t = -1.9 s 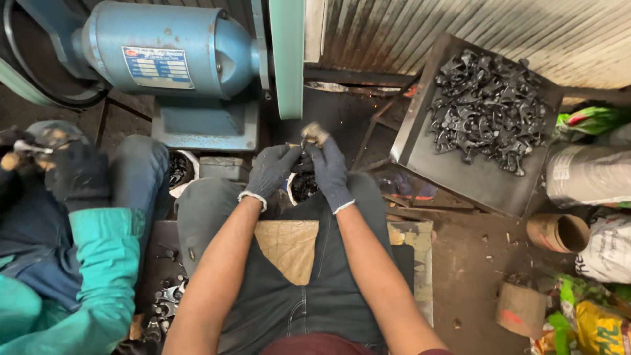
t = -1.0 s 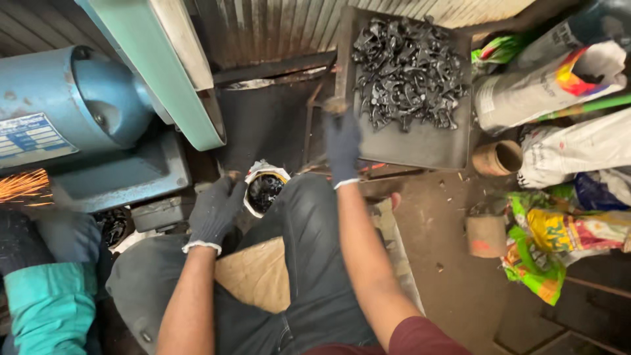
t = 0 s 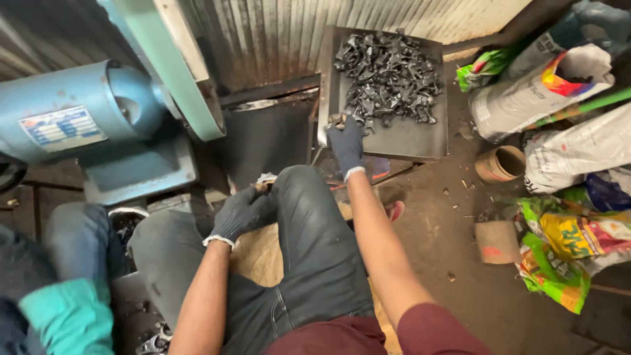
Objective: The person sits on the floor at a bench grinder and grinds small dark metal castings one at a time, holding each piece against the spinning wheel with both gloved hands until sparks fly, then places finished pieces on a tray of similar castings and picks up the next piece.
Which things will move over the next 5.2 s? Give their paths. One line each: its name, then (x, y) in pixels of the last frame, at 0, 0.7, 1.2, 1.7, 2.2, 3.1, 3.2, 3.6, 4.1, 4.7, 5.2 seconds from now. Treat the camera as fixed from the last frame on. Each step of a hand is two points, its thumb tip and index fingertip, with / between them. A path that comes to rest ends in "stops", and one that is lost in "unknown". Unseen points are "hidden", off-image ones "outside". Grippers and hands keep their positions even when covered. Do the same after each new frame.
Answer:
small dark metal casting: (337, 120) (247, 205) (251, 202) (229, 167) (230, 153) (248, 145) (245, 155) (224, 149) (235, 153) (224, 165) (220, 158)
left hand: (268, 196)/(263, 191) (249, 216)/(237, 212) (251, 210)/(239, 197) (221, 165)/(216, 174) (229, 153)/(231, 161) (243, 152)/(237, 164) (242, 159)/(235, 168) (222, 153)/(227, 154) (229, 153)/(232, 164) (214, 159)/(214, 154) (220, 164)/(218, 173)
right hand: (326, 125)/(331, 117) (253, 210)/(256, 205) (257, 205)/(258, 203) (229, 162)/(229, 163) (242, 154)/(240, 154) (255, 150)/(255, 142) (251, 156)/(249, 149) (235, 154)/(234, 153) (244, 158)/(242, 163) (239, 165)/(236, 167) (233, 159)/(232, 160)

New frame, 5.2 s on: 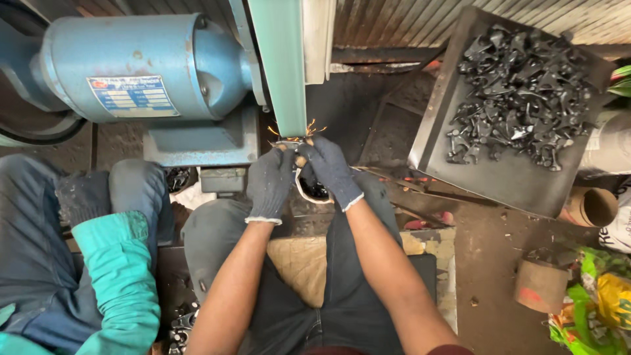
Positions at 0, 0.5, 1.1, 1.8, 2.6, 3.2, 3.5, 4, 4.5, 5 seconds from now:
small dark metal casting: (291, 143) (306, 139) (315, 157) (304, 156) (303, 144) (307, 156) (304, 140) (311, 153) (318, 155) hidden
left hand: (290, 151)/(284, 158) (304, 147)/(301, 155) (306, 157)/(299, 158) (297, 161)/(297, 169) (294, 150)/(296, 149) (299, 156)/(301, 165) (296, 144)/(301, 150) (304, 151)/(301, 159) (309, 159)/(306, 162) (332, 183)/(324, 182)
right hand: (304, 148)/(302, 146) (319, 142)/(315, 145) (316, 165)/(326, 139) (297, 169)/(293, 152) (300, 159)/(295, 142) (303, 168)/(296, 150) (296, 147)/(293, 143) (319, 148)/(329, 126) (340, 141)/(343, 128) (466, 101)/(480, 89)

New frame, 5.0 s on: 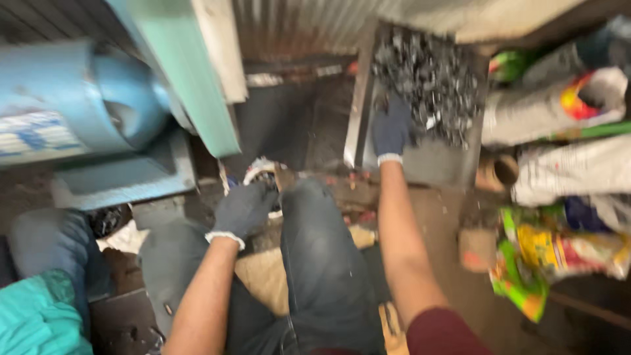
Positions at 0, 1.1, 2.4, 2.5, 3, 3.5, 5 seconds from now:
small dark metal casting: hidden (246, 166) (240, 151) (257, 150) (238, 156) (248, 154) (242, 151)
left hand: (274, 193)/(267, 194) (239, 178)/(232, 172) (241, 156)/(237, 158) (252, 159)/(247, 157) (233, 163)/(236, 171) (240, 157)/(240, 169) (239, 159)/(240, 167)
right hand: (382, 99)/(391, 86) (254, 174)/(249, 172) (252, 157)/(247, 153) (267, 157)/(261, 151) (246, 163)/(246, 165) (256, 162)/(254, 168) (252, 149)/(248, 148)

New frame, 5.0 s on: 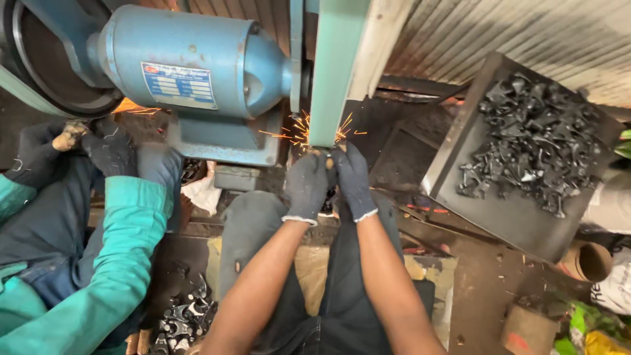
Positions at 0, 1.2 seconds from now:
right hand: (337, 151)/(334, 149) (318, 164)/(312, 160)

